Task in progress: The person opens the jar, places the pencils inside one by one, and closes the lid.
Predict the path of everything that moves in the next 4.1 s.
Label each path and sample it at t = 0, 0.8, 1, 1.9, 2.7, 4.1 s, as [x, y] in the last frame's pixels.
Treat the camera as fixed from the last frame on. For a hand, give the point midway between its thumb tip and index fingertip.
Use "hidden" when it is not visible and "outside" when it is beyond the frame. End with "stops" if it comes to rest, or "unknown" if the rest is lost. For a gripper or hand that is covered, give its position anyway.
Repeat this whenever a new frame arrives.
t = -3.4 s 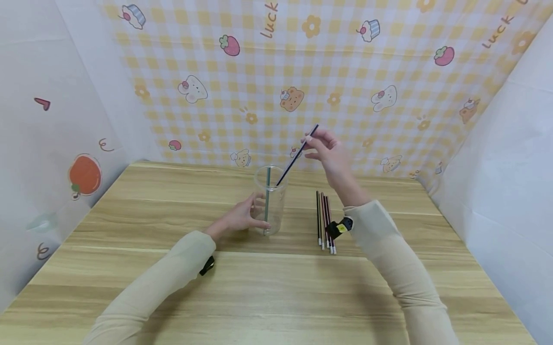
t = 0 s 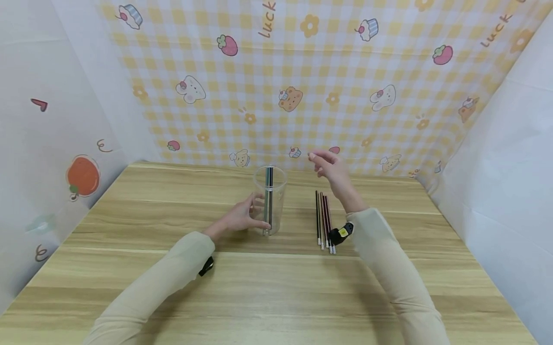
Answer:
red pencil: [330, 223] [330, 223] [330, 223] [330, 223] [327, 223] [330, 197]
right hand: [307, 154] [324, 183] [326, 190] [323, 201] [319, 202] [334, 165]

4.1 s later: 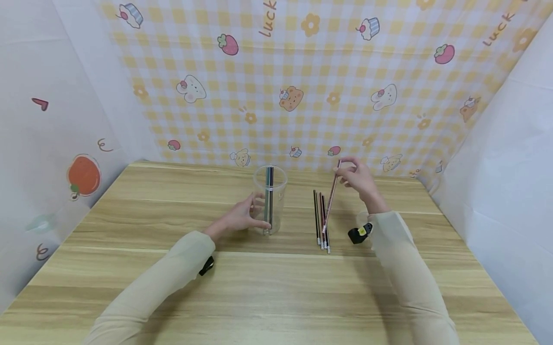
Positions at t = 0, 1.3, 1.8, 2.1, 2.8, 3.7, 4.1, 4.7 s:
red pencil: [331, 197] [331, 157] [329, 142] [322, 140] [293, 161] [279, 190] [279, 191] [277, 195]
right hand: [335, 165] [350, 120] [355, 106] [347, 107] [308, 125] [280, 155] [279, 155] [275, 163]

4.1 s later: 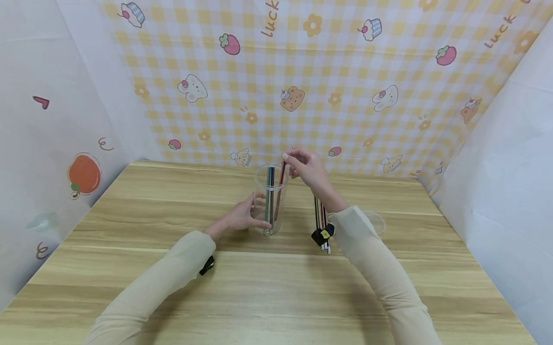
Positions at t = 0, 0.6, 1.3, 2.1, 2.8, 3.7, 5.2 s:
right hand: [281, 156] [276, 163] [278, 162] [279, 163] [312, 157] [321, 189] [317, 204]

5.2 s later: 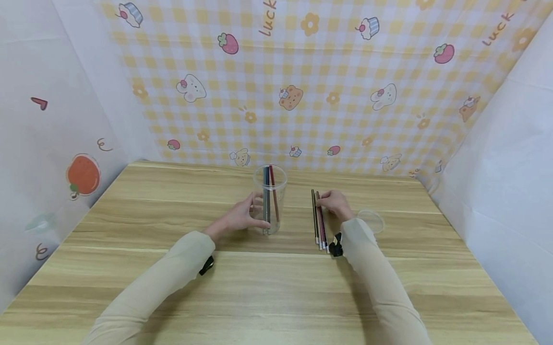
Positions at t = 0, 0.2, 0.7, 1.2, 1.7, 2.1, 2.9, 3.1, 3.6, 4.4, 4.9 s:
pink patterned pencil: [321, 220] [321, 220] [324, 219] [324, 217] [329, 216] [330, 214] [326, 207] [323, 206] [320, 196] [317, 174] [317, 157]
right hand: [316, 203] [316, 203] [318, 200] [325, 193] [328, 195] [328, 194] [323, 182] [320, 179] [320, 166] [325, 145] [331, 128]

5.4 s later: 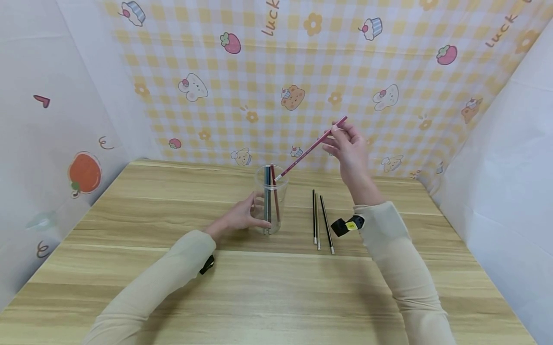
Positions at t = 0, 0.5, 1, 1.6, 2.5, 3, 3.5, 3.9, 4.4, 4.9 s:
pink patterned pencil: [311, 149] [298, 158] [289, 166] [281, 182] [274, 196] stops
right hand: [330, 124] [310, 132] [301, 132] [280, 147] [268, 168] [268, 169] [271, 165] [292, 155] [310, 166] [320, 187]

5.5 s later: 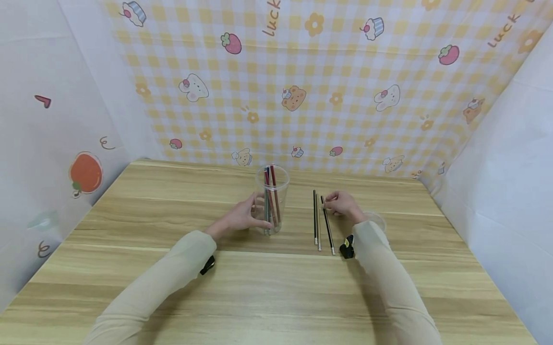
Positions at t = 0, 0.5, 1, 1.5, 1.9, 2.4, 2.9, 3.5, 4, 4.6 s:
black pencil with yellow stripes: [327, 224] [329, 226] [332, 225] [335, 221] [337, 217] [336, 210] [330, 205] [324, 195] [321, 186] [317, 170]
right hand: [322, 204] [323, 205] [324, 203] [328, 196] [330, 190] [330, 181] [322, 174] [316, 161] [315, 150] [314, 136]

